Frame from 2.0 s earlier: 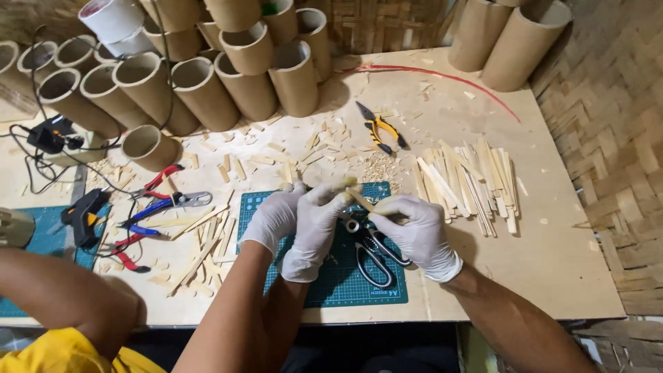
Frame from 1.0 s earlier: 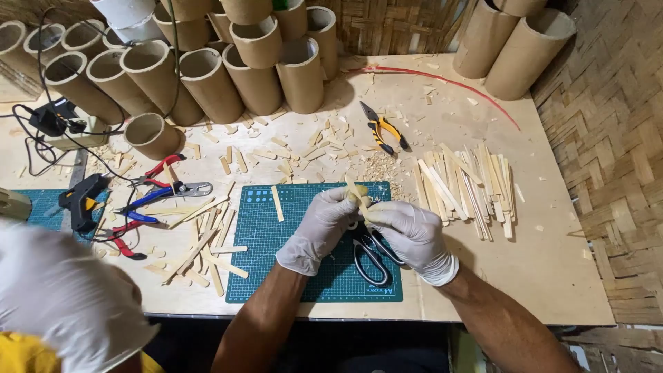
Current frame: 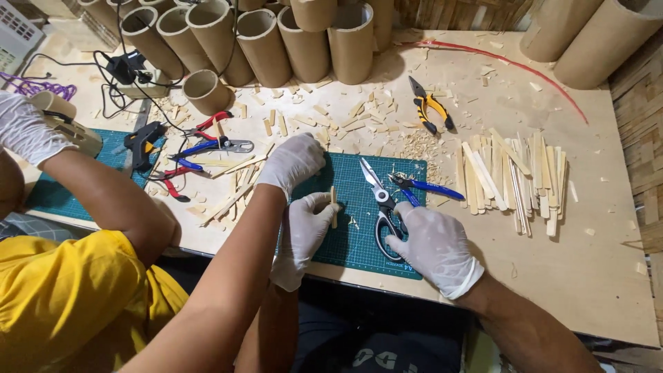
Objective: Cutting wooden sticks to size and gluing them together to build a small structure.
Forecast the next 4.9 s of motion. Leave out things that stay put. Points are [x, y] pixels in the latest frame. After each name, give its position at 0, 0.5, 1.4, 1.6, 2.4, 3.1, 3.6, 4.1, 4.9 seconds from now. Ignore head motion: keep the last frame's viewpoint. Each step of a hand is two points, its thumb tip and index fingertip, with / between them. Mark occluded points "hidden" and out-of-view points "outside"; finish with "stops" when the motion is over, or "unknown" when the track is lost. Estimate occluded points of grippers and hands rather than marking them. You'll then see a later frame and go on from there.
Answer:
black and white scissors: [384, 202] [409, 160] [449, 140] [459, 133] [471, 122] [466, 124] [467, 126] [466, 127] [486, 111]
pointed wooden stick: [334, 206] [336, 200] [332, 201] [328, 209] [335, 205] [340, 212] [332, 201] [331, 207] [350, 216]
left hand: [318, 170]/[321, 171] [334, 209]/[334, 203] [338, 137]/[335, 144] [340, 141]/[340, 147] [242, 171]/[249, 178] [277, 163]/[278, 161] [334, 211]/[329, 211] [325, 216]/[324, 209] [345, 218]/[329, 211]
right hand: [388, 237]/[397, 215] [417, 185]/[419, 169] [441, 175]/[442, 151] [443, 170]/[446, 144] [457, 154]/[464, 140] [456, 152]/[459, 145] [454, 155]/[458, 146] [456, 154]/[459, 146] [477, 143]/[479, 133]

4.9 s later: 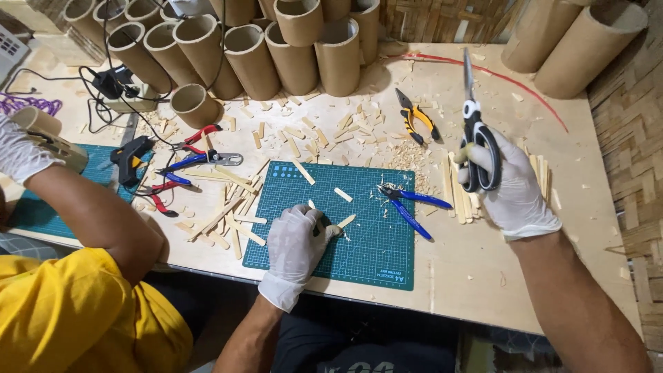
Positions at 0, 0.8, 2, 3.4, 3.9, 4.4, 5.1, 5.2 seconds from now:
black and white scissors: [472, 119] [555, 113] [547, 115] [526, 122] [519, 125] [426, 124] [460, 132] [463, 129]
pointed wooden stick: [343, 224] hidden [311, 215] stops
pointed wooden stick: [312, 206] hidden [307, 217] [306, 223] [302, 203] [377, 175] [367, 159] [360, 161]
flat wooden stick: [304, 172] [304, 172] [307, 154] [305, 210] [299, 199] [377, 173] [399, 165] [401, 168]
left hand: [337, 226]/[321, 219] [321, 205]/[313, 212] [304, 163]/[304, 158] [309, 219]/[308, 198] [307, 206]/[299, 181] [386, 187]/[375, 152] [375, 160]/[364, 134] [367, 153]/[359, 129]
right hand: [464, 150]/[466, 140] [543, 137]/[541, 128] [528, 139]/[539, 120] [510, 147]/[514, 133] [482, 165]/[496, 137] [392, 169]/[409, 131] [415, 159]/[437, 141] [414, 160]/[437, 140]

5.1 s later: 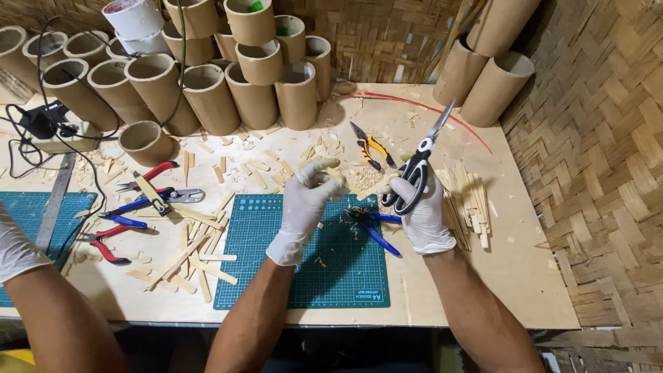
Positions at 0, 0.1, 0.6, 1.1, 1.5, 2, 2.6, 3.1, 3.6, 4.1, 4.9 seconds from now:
black and white scissors: [422, 155] [424, 152] [403, 159] [401, 162] [406, 162] [407, 164] [401, 169] [394, 175] [402, 166] [397, 166] [344, 197]
pointed wooden stick: [343, 184] [337, 186] [354, 204] [369, 204] [370, 206] [370, 208] [370, 208] [370, 204] [373, 205] [370, 203] [339, 221]
flat wooden stick: [374, 188] [376, 190] [373, 205] [368, 211] [370, 209] [369, 210] [371, 210] [370, 205] [374, 206] [370, 204] [340, 220]
left hand: [351, 185]/[338, 162] [343, 178]/[332, 158] [359, 196]/[351, 174] [375, 205]/[368, 186] [375, 205]/[373, 193] [376, 208]/[374, 197] [377, 211]/[371, 201] [375, 209]/[368, 202] [384, 216]/[376, 203] [377, 212]/[369, 202] [342, 234]/[338, 221]
right hand: [386, 181]/[403, 164] [386, 182]/[403, 163] [373, 195]/[388, 162] [370, 194]/[385, 162] [372, 193]/[388, 162] [371, 194]/[390, 161] [367, 199]/[388, 164] [364, 203]/[387, 168] [371, 198]/[392, 163] [369, 197]/[386, 163] [336, 226]/[341, 196]

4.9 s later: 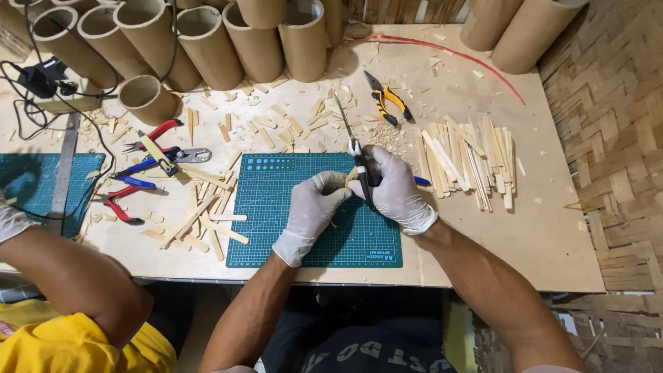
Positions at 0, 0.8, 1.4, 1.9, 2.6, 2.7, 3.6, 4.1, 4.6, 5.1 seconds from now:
black and white scissors: [356, 153] [358, 145] [373, 140] [373, 207] [374, 222] [376, 221] [377, 225] [377, 221] [379, 225] [383, 227]
pointed wooden stick: [350, 179] [351, 173] [352, 179] [321, 201] [332, 216] [334, 216] [345, 222] [346, 220] [350, 221] [351, 222]
flat wooden stick: [351, 178] [352, 172] [353, 178] [322, 200] [333, 215] [335, 215] [346, 221] [347, 218] [351, 220] [352, 221]
left hand: [354, 193]/[349, 179] [353, 183]/[355, 178] [348, 185]/[359, 186] [321, 209]/[330, 192] [333, 223]/[342, 209] [335, 223]/[342, 210] [346, 226]/[358, 218] [347, 224]/[357, 213] [351, 225]/[360, 213] [352, 227]/[362, 217]
right hand: [347, 185]/[353, 153] [345, 180]/[351, 143] [356, 179]/[360, 151] [381, 246]/[365, 218] [382, 260]/[365, 223] [382, 256]/[367, 222] [378, 257]/[371, 237] [379, 253]/[373, 235] [382, 255]/[380, 241] [385, 259]/[384, 243]

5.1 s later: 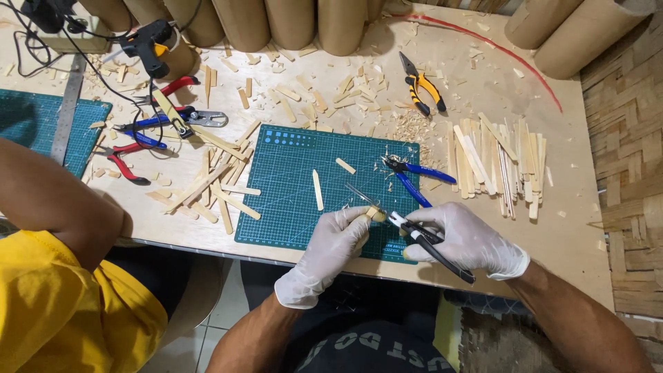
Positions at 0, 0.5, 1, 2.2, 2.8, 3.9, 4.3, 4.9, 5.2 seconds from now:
black and white scissors: [403, 224] [415, 192] [383, 213] [368, 213] [403, 183] [418, 223] [412, 232] [408, 232] [405, 229]
pointed wooden stick: [371, 213] [359, 194] [354, 186] [349, 189] [380, 213] [360, 186] [359, 188] stops
flat wooden stick: [372, 212] [360, 193] [354, 185] [350, 188] [381, 212] [360, 186] [359, 188] stops
left hand: [372, 220]/[382, 209] [360, 199]/[369, 197] [353, 192]/[360, 198] [349, 196]/[352, 204] [376, 219]/[376, 223] [363, 184]/[367, 185] [365, 186]/[368, 188] [363, 190]/[365, 191] [370, 190]/[372, 192]
right hand: [402, 256]/[401, 240] [402, 229]/[399, 208] [367, 253]/[364, 227] [352, 238]/[359, 238] [376, 213]/[386, 173] [406, 266]/[398, 230] [407, 272]/[397, 240] [396, 261]/[396, 240] [394, 262]/[392, 239]

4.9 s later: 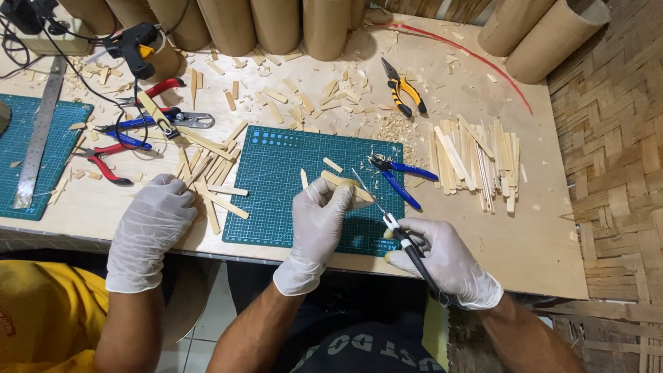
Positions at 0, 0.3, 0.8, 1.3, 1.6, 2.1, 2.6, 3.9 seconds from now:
black and white scissors: [396, 227] [393, 224] [387, 222] [413, 174] [418, 174] [381, 168] [428, 130] [367, 185]
pointed wooden stick: [347, 186] [350, 188] [351, 190] [353, 193] [375, 214] [319, 205] [304, 178] [292, 172]
flat wooden stick: [347, 186] [350, 188] [351, 190] [353, 193] [375, 214] [319, 205] [304, 178] [292, 172]
left hand: [351, 187]/[353, 188] [358, 186]/[360, 188] [360, 186]/[362, 190] [360, 191]/[362, 185] [366, 223]/[359, 194] [327, 212]/[325, 209] [311, 189]/[304, 193] [300, 177]/[291, 167]
right hand: [385, 256]/[384, 236] [382, 256]/[381, 235] [377, 249]/[377, 235] [376, 207]/[388, 171] [391, 220]/[393, 179] [373, 201]/[368, 167] [406, 158]/[416, 136] [370, 213]/[376, 180]

